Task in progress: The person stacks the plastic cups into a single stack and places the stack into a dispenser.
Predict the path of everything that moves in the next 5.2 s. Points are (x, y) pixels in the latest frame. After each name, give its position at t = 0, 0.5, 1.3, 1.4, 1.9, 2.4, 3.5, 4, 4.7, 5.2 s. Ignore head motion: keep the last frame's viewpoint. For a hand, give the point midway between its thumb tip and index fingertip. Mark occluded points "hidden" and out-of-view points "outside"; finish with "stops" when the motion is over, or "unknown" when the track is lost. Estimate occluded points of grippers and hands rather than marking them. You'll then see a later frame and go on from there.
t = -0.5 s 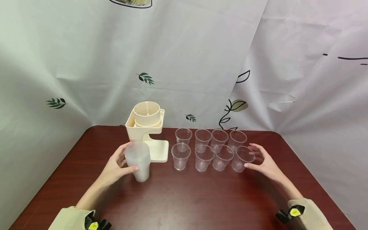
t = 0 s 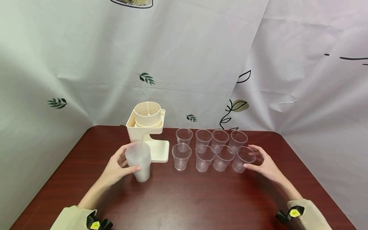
clear plastic cup: (244, 159) (244, 159) (245, 158) (246, 157) (249, 154) (250, 151) (244, 142) (235, 140) (221, 137) (210, 135)
right hand: (246, 157) (245, 157) (247, 155) (248, 155) (251, 150) (251, 147) (245, 136) (236, 134) (221, 131) (209, 130)

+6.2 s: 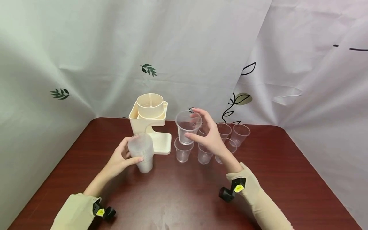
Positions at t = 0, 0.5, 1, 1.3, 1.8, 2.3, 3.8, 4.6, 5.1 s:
clear plastic cup: (188, 127) (177, 126) (167, 126) (163, 126) (155, 125) (149, 127) (142, 134) (140, 141) (140, 144)
right hand: (187, 122) (175, 122) (165, 122) (160, 121) (152, 121) (147, 123) (139, 129) (138, 135) (137, 139)

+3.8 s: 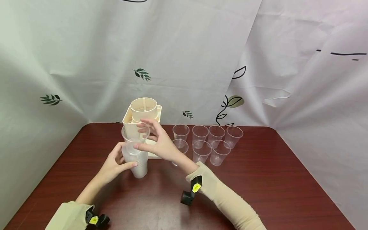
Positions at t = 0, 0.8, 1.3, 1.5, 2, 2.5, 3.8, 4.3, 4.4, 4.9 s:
clear plastic cup: (136, 138) (135, 144) (135, 148) (135, 148) (134, 150) stops
right hand: (134, 133) (132, 139) (132, 143) (131, 143) (132, 146) (133, 145) (134, 146) (139, 144) (141, 144) (150, 144)

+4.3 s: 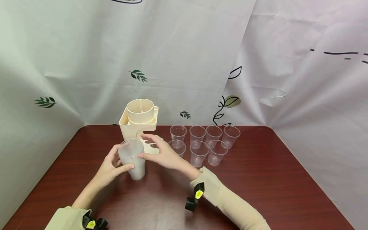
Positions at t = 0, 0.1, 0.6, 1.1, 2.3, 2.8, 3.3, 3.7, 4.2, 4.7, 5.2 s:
right hand: (136, 146) (138, 145) (147, 145) (165, 141) (213, 130) (226, 124) (232, 124) (233, 127) (235, 132) (232, 134) (231, 134)

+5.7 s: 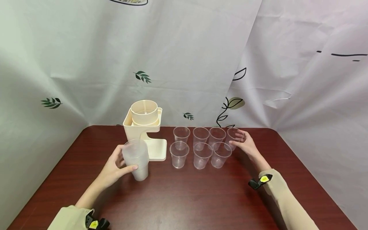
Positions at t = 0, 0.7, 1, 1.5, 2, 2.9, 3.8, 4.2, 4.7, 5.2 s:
clear plastic cup: (234, 139) (235, 139) (236, 139) (239, 137) (239, 137) (236, 131) (219, 129) (209, 131) (197, 133) (188, 131)
right hand: (233, 136) (235, 136) (236, 135) (239, 132) (238, 131) (235, 126) (217, 125) (206, 127) (193, 129) (184, 127)

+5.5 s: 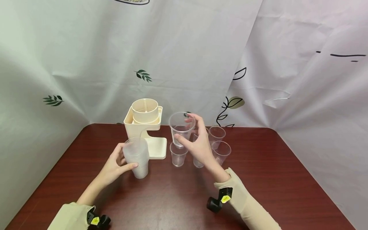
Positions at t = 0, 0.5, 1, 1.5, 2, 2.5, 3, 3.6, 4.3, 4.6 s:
clear plastic cup: (182, 129) (170, 128) (160, 129) (152, 129) (144, 130) (140, 133) (137, 138) (136, 144) (135, 149) (135, 149)
right hand: (179, 125) (167, 125) (157, 125) (150, 126) (144, 127) (140, 130) (136, 133) (133, 139) (133, 144) (133, 145)

